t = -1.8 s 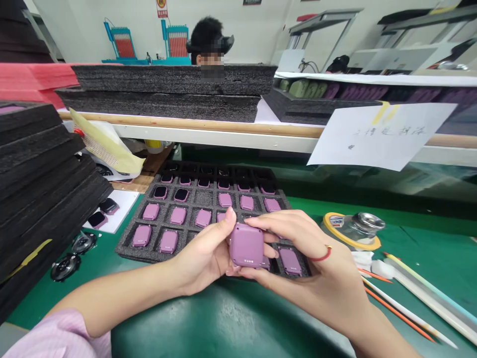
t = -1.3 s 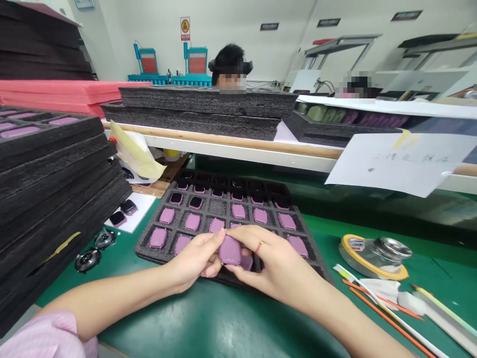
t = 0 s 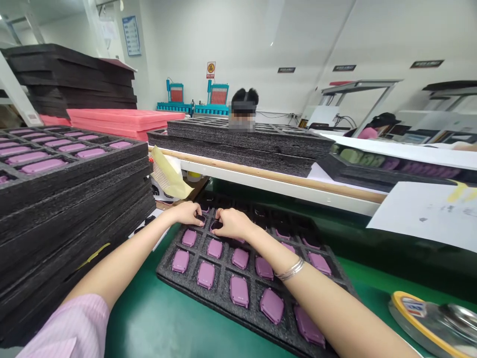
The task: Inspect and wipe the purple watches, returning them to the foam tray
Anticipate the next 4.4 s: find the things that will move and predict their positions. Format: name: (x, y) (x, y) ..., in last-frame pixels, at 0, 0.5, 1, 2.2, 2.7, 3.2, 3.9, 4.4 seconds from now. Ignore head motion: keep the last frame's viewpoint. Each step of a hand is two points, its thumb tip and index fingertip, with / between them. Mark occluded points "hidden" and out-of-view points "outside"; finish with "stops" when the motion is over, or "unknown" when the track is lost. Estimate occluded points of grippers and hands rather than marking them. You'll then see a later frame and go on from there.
stack of purple watches: (200, 218) (206, 205) (214, 205) (309, 294) (313, 296) (311, 297) (314, 305) (312, 308)
left hand: (204, 218)/(202, 215) (210, 206)/(208, 202) (223, 210)/(217, 205) (303, 256)/(322, 277) (302, 251)/(326, 285) (291, 243)/(313, 281) (355, 357)/(327, 298) (314, 303)/(308, 297)
right hand: (212, 225)/(214, 219) (213, 211)/(214, 206) (251, 225)/(254, 209) (288, 298)/(300, 241) (287, 302)/(312, 237) (286, 304)/(319, 235) (286, 328)/(319, 242) (285, 312)/(318, 242)

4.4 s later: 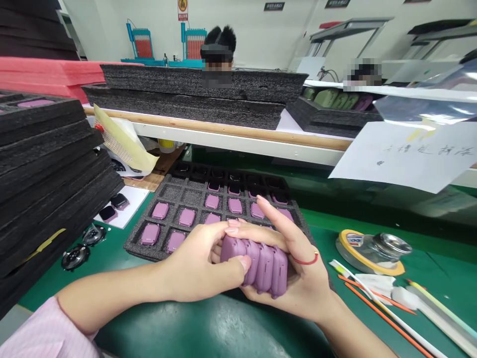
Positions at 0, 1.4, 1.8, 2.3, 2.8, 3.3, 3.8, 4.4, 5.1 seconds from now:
stack of purple watches: (255, 265) (241, 251) (250, 253) (245, 255) (246, 266) (244, 261) (243, 260) (259, 259) (255, 256)
left hand: (257, 259)/(256, 253) (276, 280)/(276, 246) (271, 291)/(261, 228) (278, 301)/(260, 219) (276, 308)/(270, 233) (259, 285)/(270, 245) (261, 286)/(271, 246) (279, 316)/(270, 208) (268, 265)/(264, 230)
right hand: (235, 270)/(260, 199) (244, 244)/(225, 227) (231, 281)/(231, 227) (223, 265)/(251, 198) (328, 238)/(263, 189) (273, 235)/(234, 204) (268, 262)/(233, 203) (231, 268)/(278, 191) (234, 258)/(246, 209)

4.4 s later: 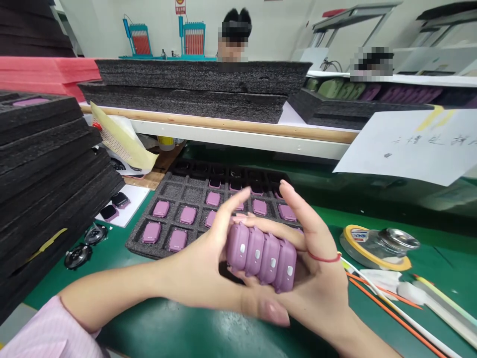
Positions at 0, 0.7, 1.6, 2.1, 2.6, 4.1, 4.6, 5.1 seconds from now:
stack of purple watches: (261, 257) (257, 253) (247, 250) (252, 255) (252, 257) (251, 259) (251, 260) (246, 258)
left hand: (283, 315)/(272, 205) (271, 263)/(267, 227) (280, 266)/(256, 220) (291, 297)/(252, 214) (291, 302)/(252, 217) (263, 264)/(250, 211) (263, 261)/(252, 213) (282, 301)/(259, 214)
right hand: (233, 266)/(280, 187) (235, 256)/(247, 206) (228, 256)/(236, 213) (228, 273)/(239, 219) (229, 267)/(239, 215) (231, 269)/(234, 218) (233, 265)/(234, 222) (250, 320)/(300, 195)

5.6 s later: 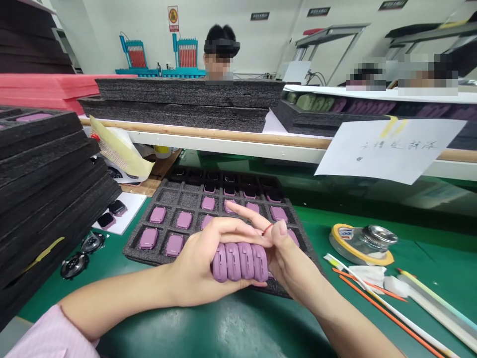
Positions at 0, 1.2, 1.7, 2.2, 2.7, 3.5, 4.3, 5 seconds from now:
stack of purple watches: (240, 263) (226, 242) (219, 243) (217, 244) (221, 242) (214, 224) (224, 246) (223, 250)
purple watch: hidden (243, 244) (238, 249) (239, 250) (240, 249) (261, 220) hidden hidden
left hand: (267, 287)/(257, 234) (228, 225)/(252, 227) (216, 223)/(250, 228) (220, 225)/(250, 231) (235, 236)/(244, 229) (224, 208)/(224, 213) (231, 215)/(246, 240) (232, 214)/(253, 240)
right hand: (272, 221)/(227, 205) (281, 221)/(284, 224) (229, 266)/(236, 222) unknown

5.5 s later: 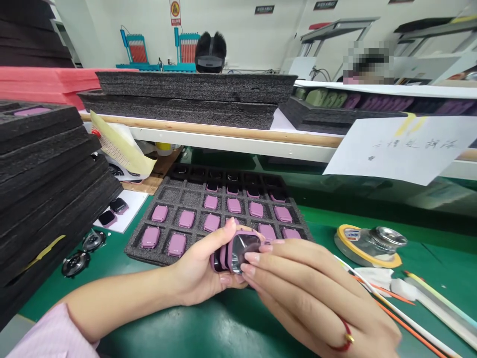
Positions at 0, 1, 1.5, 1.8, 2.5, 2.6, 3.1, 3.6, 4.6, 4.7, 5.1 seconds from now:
stack of purple watches: (226, 255) (226, 257) (222, 234) (228, 238) (226, 254) (225, 256) (225, 264) (225, 263) (223, 263) (224, 262) (216, 223)
purple watch: (244, 253) (251, 256) (277, 225) (259, 241) hidden hidden hidden hidden hidden hidden hidden
purple watch: hidden hidden hidden hidden (240, 252) (239, 252) (248, 258) (248, 257) (248, 263) (248, 261) (264, 229)
clear protective film: hidden hidden hidden hidden hidden hidden (264, 212) (282, 206) hidden hidden hidden
left hand: (239, 216)/(256, 245) (248, 221)/(249, 259) (240, 212)/(240, 224) (233, 206)/(247, 235) (238, 215)/(248, 253) (238, 215)/(247, 250) (240, 217)/(271, 247) (241, 216)/(271, 246) (245, 218)/(264, 263) (248, 222)/(264, 263) (224, 198)/(225, 218)
right hand: (263, 287)/(241, 275) (243, 271)/(252, 233) (268, 236)/(271, 215) (255, 246)/(261, 217) (238, 265)/(248, 263) (241, 263)/(248, 264) (273, 254)/(283, 228) (279, 259)/(299, 219) (238, 277)/(249, 238) (240, 273)/(245, 237) (259, 236)/(262, 217)

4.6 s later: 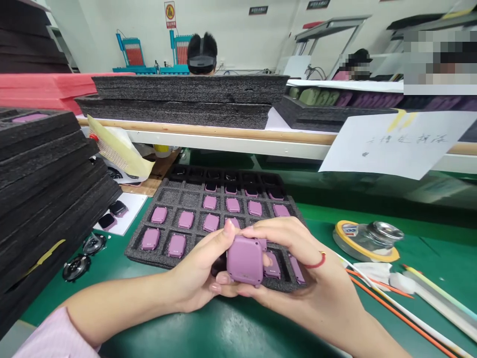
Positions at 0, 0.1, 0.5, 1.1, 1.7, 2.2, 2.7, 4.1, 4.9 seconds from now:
stack of purple watches: (221, 262) (223, 261) (215, 223) (240, 248) (244, 251) (246, 256) (244, 256) (270, 221) (233, 220)
purple watch: (245, 261) (246, 259) (263, 227) hidden hidden (264, 233) (264, 233) (264, 233) hidden
clear protective film: hidden hidden hidden hidden hidden (299, 199) (255, 254) hidden hidden
left hand: (242, 217)/(262, 260) (244, 221)/(262, 260) (222, 198)/(224, 218) (243, 215)/(258, 246) (242, 213)/(263, 248) (245, 216)/(272, 249) (243, 214)/(265, 251) (271, 262)/(261, 286) (249, 314)/(241, 307)
right hand: (236, 275)/(246, 237) (238, 271)/(242, 235) (257, 234)/(260, 216) (238, 263)/(247, 260) (254, 262)/(266, 249) (316, 219)/(335, 212) (288, 269)/(272, 263) (265, 234)/(265, 212) (234, 225)/(225, 215)

